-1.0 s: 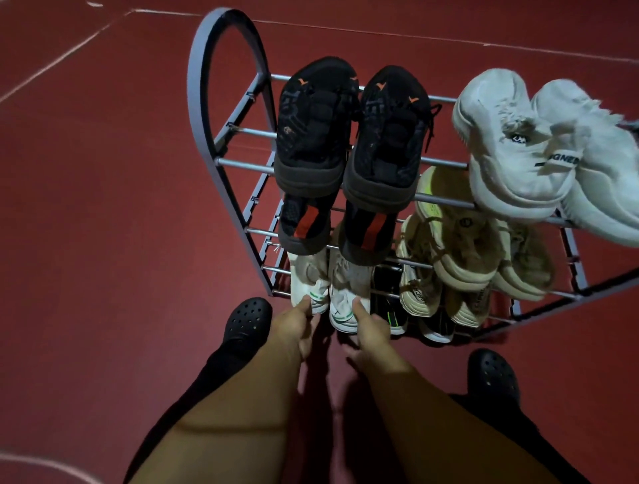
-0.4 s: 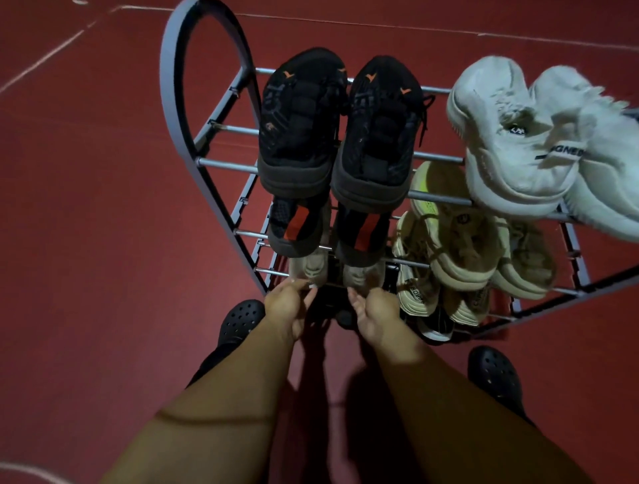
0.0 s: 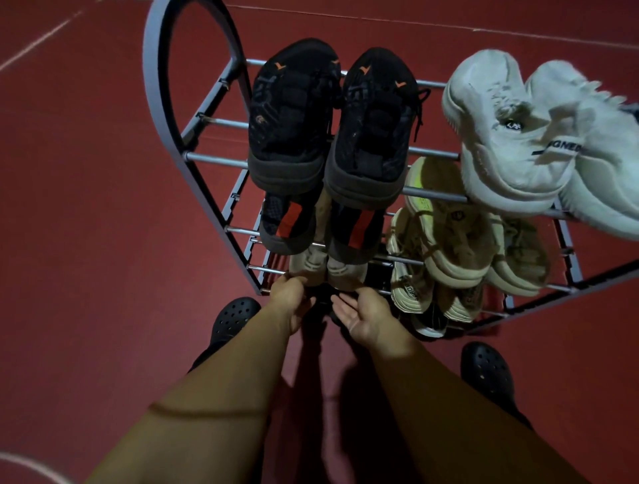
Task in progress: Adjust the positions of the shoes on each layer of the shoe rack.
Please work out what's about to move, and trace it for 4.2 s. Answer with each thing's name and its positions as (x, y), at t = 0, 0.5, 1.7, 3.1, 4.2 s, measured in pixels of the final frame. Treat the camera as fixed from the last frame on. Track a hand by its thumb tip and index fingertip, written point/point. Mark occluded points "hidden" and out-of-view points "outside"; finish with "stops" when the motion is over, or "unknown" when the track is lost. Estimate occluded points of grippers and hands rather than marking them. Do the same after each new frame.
black shoe with dark sole: (313, 302) (313, 302) (312, 305) (299, 312) (313, 302)
left hand: (309, 282)/(310, 273) (292, 297)/(295, 302) (312, 317)/(309, 291) (293, 318)/(296, 290) (317, 309)/(309, 287)
right hand: (345, 286)/(342, 286) (360, 311)/(365, 307) (390, 316)/(404, 307) (338, 322)/(345, 308) (345, 315)/(350, 318)

